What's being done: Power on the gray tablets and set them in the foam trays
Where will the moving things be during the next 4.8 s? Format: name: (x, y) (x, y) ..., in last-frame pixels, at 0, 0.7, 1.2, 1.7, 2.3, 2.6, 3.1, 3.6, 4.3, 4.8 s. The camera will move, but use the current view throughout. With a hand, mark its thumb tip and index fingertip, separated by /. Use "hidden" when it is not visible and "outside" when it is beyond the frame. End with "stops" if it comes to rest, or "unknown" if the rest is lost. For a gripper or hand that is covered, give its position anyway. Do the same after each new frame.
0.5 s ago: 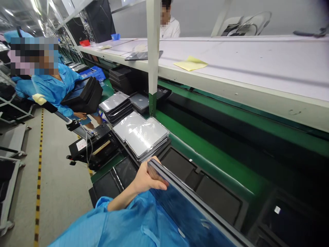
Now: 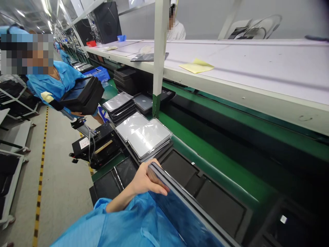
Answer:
gray tablet with orange fruit wallpaper: (194, 204) (204, 229) (215, 221) (210, 218) outside outside (214, 246) (219, 207) (206, 179) (172, 167)
gray tablet with pink-purple wallpaper: (187, 214) (195, 236) (199, 225) (185, 217) outside outside outside outside outside (221, 207)
left hand: (162, 208)/(155, 175) outside/(199, 222) (186, 195)/(192, 189) (180, 190)/(189, 188) (177, 191)/(189, 188) (186, 215)/(205, 216) (212, 209)/(211, 196) (197, 194)/(188, 158) (196, 182)/(189, 149) (172, 165)/(168, 153)

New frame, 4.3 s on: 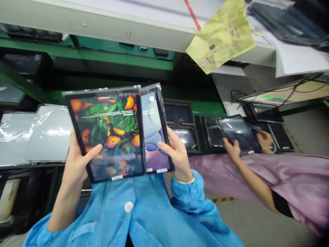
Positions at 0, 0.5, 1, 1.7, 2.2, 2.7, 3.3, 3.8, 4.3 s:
gray tablet with orange fruit wallpaper: (109, 135) (104, 142) (113, 140) (116, 138) (118, 136) (144, 134) (151, 130) (191, 135) (183, 134)
gray tablet with pink-purple wallpaper: (153, 132) (141, 135) (140, 138) (140, 136) (140, 137) (111, 135) stops
left hand: (101, 147)/(79, 124) (102, 142)/(93, 135) (112, 139)/(103, 134) (112, 139)/(98, 134) (113, 138)/(105, 138) (135, 134)/(130, 131) (141, 135)/(135, 131) (186, 127)/(185, 123) (179, 126)/(179, 123)
right hand: (155, 147)/(155, 129) (147, 134)/(147, 128) (148, 135)/(149, 134) (146, 136)/(149, 132) (147, 135)/(148, 134) (156, 132)/(150, 138) (157, 135)/(158, 135) (188, 141)/(184, 143) (179, 144)/(178, 145)

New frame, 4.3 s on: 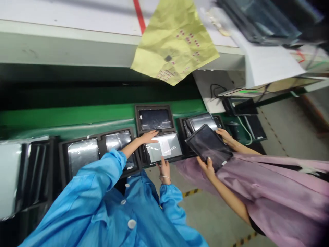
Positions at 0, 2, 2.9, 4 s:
gray tablet with orange fruit wallpaper: (163, 147) hidden (128, 202) (128, 202)
gray tablet with rainbow swirl wallpaper: hidden (46, 214) (40, 234) (55, 246)
gray tablet with purple bubble wallpaper: hidden (132, 189) (88, 226) outside
left hand: (159, 138)/(159, 134) (24, 226)/(28, 204) outside/(13, 210) (47, 228)/(56, 217)
right hand: (161, 156)/(161, 156) (138, 184)/(139, 180) (105, 203)/(121, 167) outside/(65, 244)

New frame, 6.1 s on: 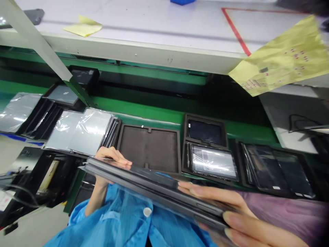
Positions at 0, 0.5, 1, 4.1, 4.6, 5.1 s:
gray tablet with rainbow swirl wallpaper: (154, 184) (149, 186) (145, 182) (203, 179) (186, 178) (155, 156)
gray tablet with purple bubble wallpaper: (152, 195) (147, 198) (143, 193) (206, 192) (194, 230) (198, 156)
left hand: (115, 173)/(120, 162) (116, 169)/(116, 164) (117, 169)/(120, 167) (162, 195)/(168, 175) (139, 145)/(152, 155) (142, 157)/(136, 146)

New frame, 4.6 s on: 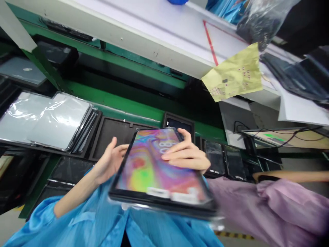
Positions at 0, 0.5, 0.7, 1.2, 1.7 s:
gray tablet with rainbow swirl wallpaper: (159, 168) (133, 147) (129, 146) (128, 146) (99, 137)
gray tablet with purple bubble wallpaper: (162, 211) (171, 147) (173, 145) (175, 141) (160, 138)
left hand: (117, 137)/(131, 148) (119, 148)/(114, 138) (114, 151)/(105, 131) (112, 154)/(101, 129) (97, 141)/(87, 126)

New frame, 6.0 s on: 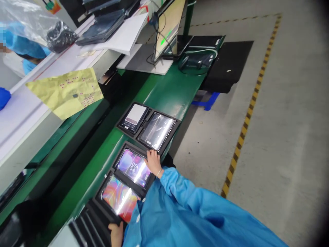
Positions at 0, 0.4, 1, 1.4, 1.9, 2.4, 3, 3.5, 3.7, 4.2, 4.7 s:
gray tablet with rainbow swirl wallpaper: (119, 197) (119, 197) (119, 199) (113, 170) (135, 118) (137, 122) stops
gray tablet with purple bubble wallpaper: (134, 167) (134, 167) (136, 168) (141, 151) (155, 128) (150, 138) stops
black foam tray: (126, 182) (126, 187) (127, 184) (126, 160) (143, 123) (142, 129) (131, 150) stops
right hand: (145, 159)/(146, 153) (143, 158)/(149, 156) (140, 158)/(148, 155) (156, 145)/(165, 145) (168, 137)/(172, 141) (159, 146)/(164, 149) (137, 207)/(141, 204) (142, 206)/(143, 202) (135, 219)/(134, 214) (122, 231)/(126, 227) (128, 211)/(131, 210)

